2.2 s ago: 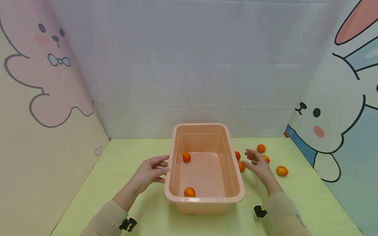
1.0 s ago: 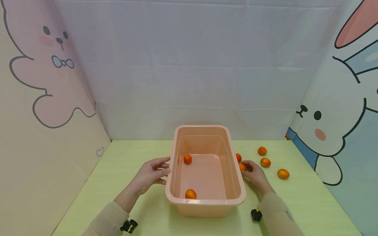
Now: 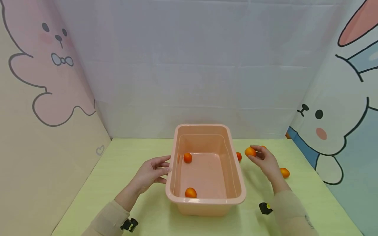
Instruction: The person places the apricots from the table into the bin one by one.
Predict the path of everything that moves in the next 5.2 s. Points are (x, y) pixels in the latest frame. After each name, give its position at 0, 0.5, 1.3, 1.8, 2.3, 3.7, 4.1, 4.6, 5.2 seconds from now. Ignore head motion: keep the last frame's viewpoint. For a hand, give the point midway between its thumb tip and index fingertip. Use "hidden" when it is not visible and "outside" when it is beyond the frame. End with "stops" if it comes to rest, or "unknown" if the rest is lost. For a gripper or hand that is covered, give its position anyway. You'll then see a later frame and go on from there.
orange apricot: (250, 152) (248, 120) (212, 112) (205, 124) (206, 129) (203, 146) (192, 175) stops
right hand: (249, 150) (246, 119) (211, 111) (204, 124) (204, 129) (203, 140) (204, 133) (211, 123) (227, 126)

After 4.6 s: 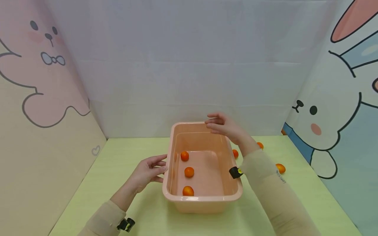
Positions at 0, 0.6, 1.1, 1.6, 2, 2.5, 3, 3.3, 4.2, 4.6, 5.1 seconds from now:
yellow-orange apricot: (281, 168) (281, 168) (281, 168) (281, 168) (281, 168) (281, 168) (279, 169) (279, 169) (274, 164) (263, 152) (248, 132)
right hand: (206, 121) (223, 124) (238, 138) (257, 153) (272, 156) (279, 159) (278, 163) (277, 164) (272, 161) (261, 150) (246, 130)

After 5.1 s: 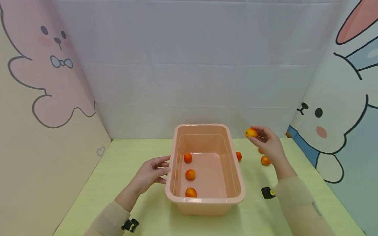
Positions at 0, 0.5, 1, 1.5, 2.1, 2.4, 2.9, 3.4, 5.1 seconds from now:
yellow-orange apricot: (251, 134) (232, 114) (214, 117) (208, 125) (209, 130) (209, 132) (208, 134) (208, 153) (208, 153)
right hand: (250, 132) (231, 113) (213, 116) (206, 123) (207, 130) (206, 132) (206, 133) (206, 132) (242, 142)

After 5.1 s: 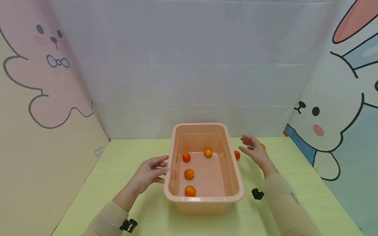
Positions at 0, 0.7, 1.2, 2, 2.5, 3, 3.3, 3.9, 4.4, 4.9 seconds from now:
red-orange apricot: (237, 155) (237, 155) (237, 155) (238, 154) (240, 152) (244, 134) (244, 122) (230, 104) (207, 108) (198, 118)
right hand: (240, 141) (239, 151) (236, 153) (236, 154) (238, 151) (243, 133) (243, 121) (229, 103) (206, 108) (197, 118)

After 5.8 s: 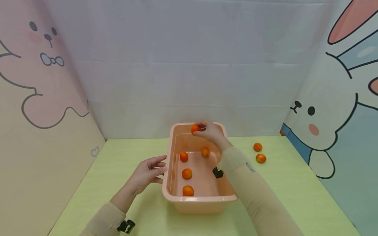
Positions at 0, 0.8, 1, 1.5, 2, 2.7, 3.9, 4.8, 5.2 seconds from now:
red-orange apricot: (196, 129) (197, 139) (201, 170) stops
right hand: (193, 131) (196, 137) (196, 133) (197, 123) (206, 115) (237, 133) (263, 155) stops

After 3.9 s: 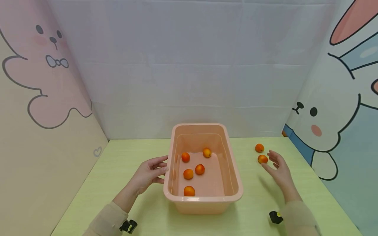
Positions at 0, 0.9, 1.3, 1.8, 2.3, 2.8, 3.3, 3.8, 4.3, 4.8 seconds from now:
orange apricot: (263, 159) (263, 159) (263, 159) (263, 159) (263, 159) (260, 148) (253, 134) (243, 118) (227, 108) (208, 111)
right hand: (265, 156) (263, 157) (263, 157) (261, 158) (261, 159) (258, 147) (252, 132) (242, 117) (226, 107) (206, 111)

